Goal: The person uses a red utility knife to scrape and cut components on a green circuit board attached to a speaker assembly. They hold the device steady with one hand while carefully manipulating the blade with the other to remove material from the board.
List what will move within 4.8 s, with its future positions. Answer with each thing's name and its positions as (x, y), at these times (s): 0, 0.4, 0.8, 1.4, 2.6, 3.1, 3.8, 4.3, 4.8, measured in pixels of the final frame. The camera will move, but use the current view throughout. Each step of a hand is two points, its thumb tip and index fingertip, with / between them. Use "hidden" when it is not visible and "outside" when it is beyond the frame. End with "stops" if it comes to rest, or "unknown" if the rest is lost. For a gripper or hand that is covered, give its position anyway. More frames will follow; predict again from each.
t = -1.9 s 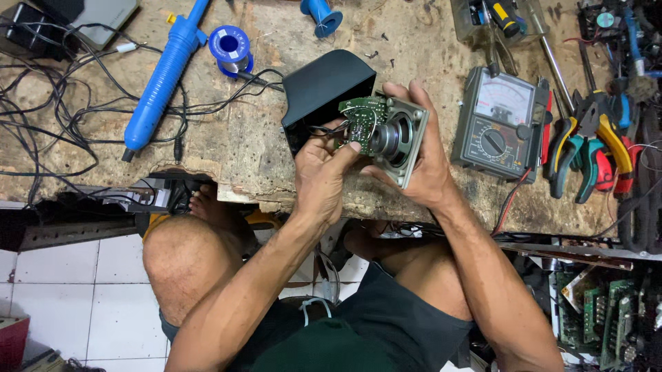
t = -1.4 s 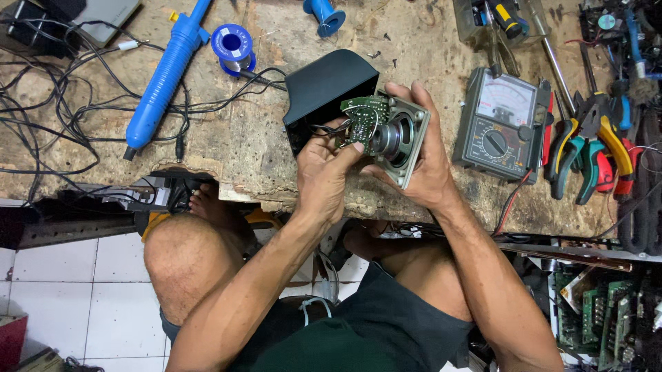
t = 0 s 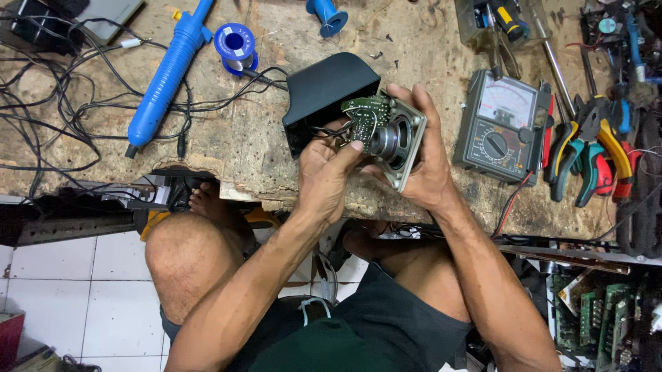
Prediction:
green circuit board: (365, 120) (367, 120) (366, 117) (371, 122) (375, 129) (375, 128) stops
speaker driver on grey panel: (398, 143) (401, 141) (396, 148) (402, 146) (413, 140) stops
red utility knife: (548, 132) (548, 132) (548, 132) (556, 109) (374, 275) (376, 228) (379, 216) (405, 223) (385, 219)
left hand: (367, 141)/(354, 119) (365, 144)/(351, 118) (357, 141)/(346, 130) (364, 146)/(354, 151) (369, 155)/(352, 160) (366, 162)/(357, 148) (366, 155)/(361, 146) (370, 148)/(360, 163) (376, 142)/(373, 148)
right hand: (361, 168)/(418, 88) (366, 168)/(420, 86) (602, 134)/(640, 118) (551, 127)/(549, 117) (338, 288)/(352, 227) (343, 223)/(369, 182) (362, 189)/(374, 177) (367, 202)/(386, 185) (349, 190)/(381, 178)

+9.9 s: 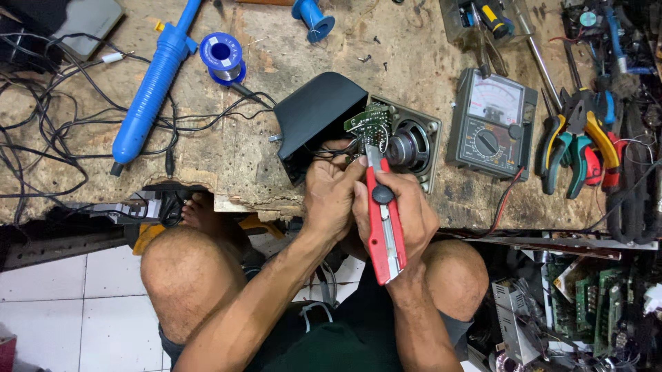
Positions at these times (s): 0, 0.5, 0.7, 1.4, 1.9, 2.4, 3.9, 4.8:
red utility knife: (384, 214) (386, 210) (388, 210) (377, 209) (368, 208) (373, 209) stops
left hand: (367, 158)/(358, 142) (364, 158)/(355, 144) (365, 156)/(357, 143) (368, 151)/(367, 147) (364, 156)/(360, 144) (370, 149)/(369, 148) (370, 150)/(369, 149) (366, 157)/(355, 141)

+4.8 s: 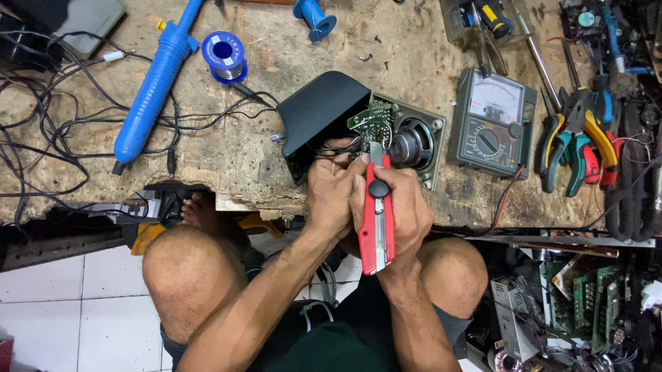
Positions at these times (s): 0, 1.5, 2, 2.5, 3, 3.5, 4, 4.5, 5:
red utility knife: (378, 208) (381, 212) (384, 213) (384, 214) (386, 213) (384, 215) (390, 215) stops
left hand: (368, 155)/(357, 140) (369, 155)/(356, 138) (371, 156)/(359, 138) (371, 154)/(364, 140) (370, 157)/(358, 137) (371, 150)/(369, 143) (375, 159)/(360, 137) stops
right hand: (357, 175)/(373, 171) (359, 179)/(376, 176) (363, 180)/(379, 178) (363, 181)/(379, 179) (366, 181)/(380, 179) (361, 182)/(376, 180) (368, 183)/(382, 179) (359, 185)/(379, 180) (364, 183)/(381, 179)

